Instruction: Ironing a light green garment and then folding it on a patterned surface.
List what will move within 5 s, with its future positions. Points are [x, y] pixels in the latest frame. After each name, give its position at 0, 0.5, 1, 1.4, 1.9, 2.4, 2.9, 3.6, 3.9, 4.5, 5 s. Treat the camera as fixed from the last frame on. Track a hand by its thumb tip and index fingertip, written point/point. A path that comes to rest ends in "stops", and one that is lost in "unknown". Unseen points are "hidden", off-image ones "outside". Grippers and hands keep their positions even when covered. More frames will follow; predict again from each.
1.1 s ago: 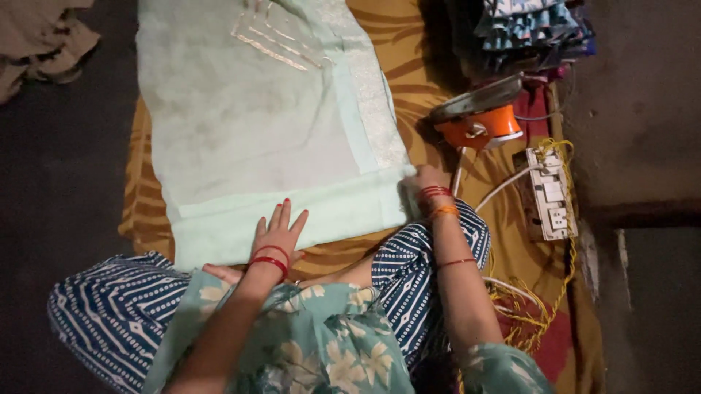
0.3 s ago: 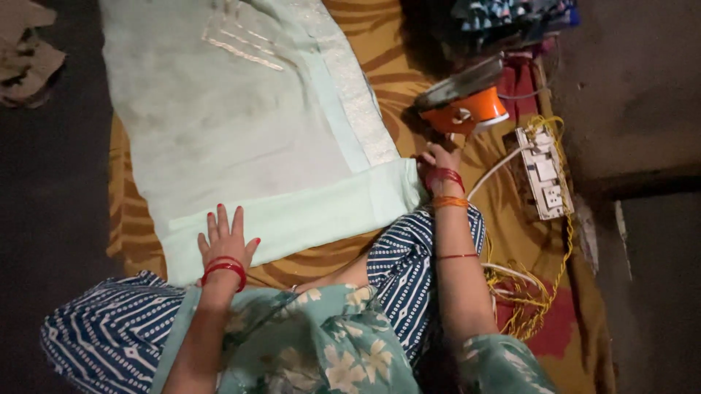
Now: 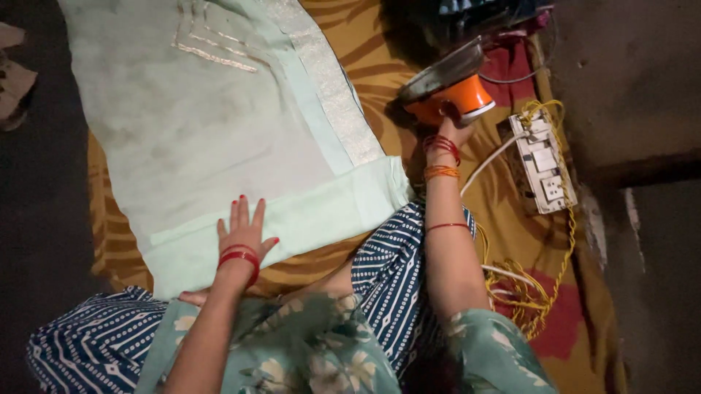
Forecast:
orange and white electric iron: [447, 89] [414, 81] [339, 140] [299, 150] [246, 165] [219, 162] [188, 193] [193, 158] [210, 158] [233, 152] [233, 152]
left hand: [274, 240]/[258, 199] [280, 235]/[269, 187] [279, 235]/[262, 188] [218, 240]/[173, 206] [188, 251]/[153, 211] [177, 261]/[133, 215] [129, 231]/[110, 214] [156, 213]/[143, 186] [217, 168]/[203, 137] [226, 208]/[193, 177] [171, 247]/[161, 216]
right hand: [446, 103]/[458, 99] [434, 99]/[438, 81] [330, 137]/[322, 132] [292, 161]/[298, 138] [243, 165]/[253, 142] [206, 159]/[227, 139] [179, 202]/[197, 172] [298, 144]/[299, 119] [372, 137]/[384, 134] [407, 139]/[413, 146] [411, 138]/[414, 147]

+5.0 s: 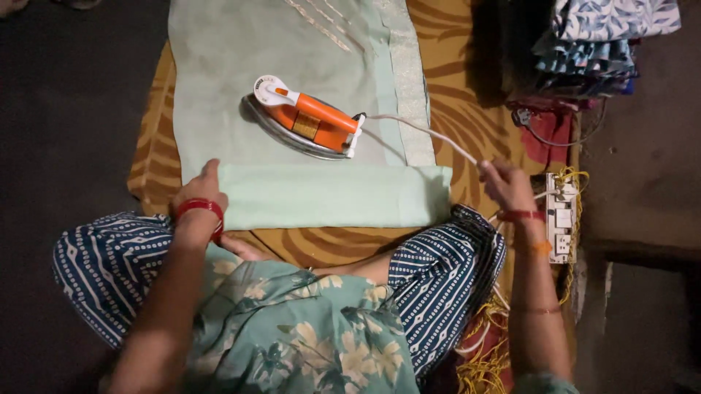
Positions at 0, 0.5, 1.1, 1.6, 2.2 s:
orange and white electric iron: [306, 120] [292, 113] [279, 101] [280, 114] [269, 86]
left hand: [217, 189]/[215, 155] [248, 185]/[234, 146] [250, 195]/[224, 142] [230, 164]/[199, 118] [245, 165]/[235, 141]
right hand: [481, 165]/[475, 173] [296, 110]/[305, 85] [246, 86]/[266, 75] [244, 101]/[262, 93] [224, 62]/[250, 57]

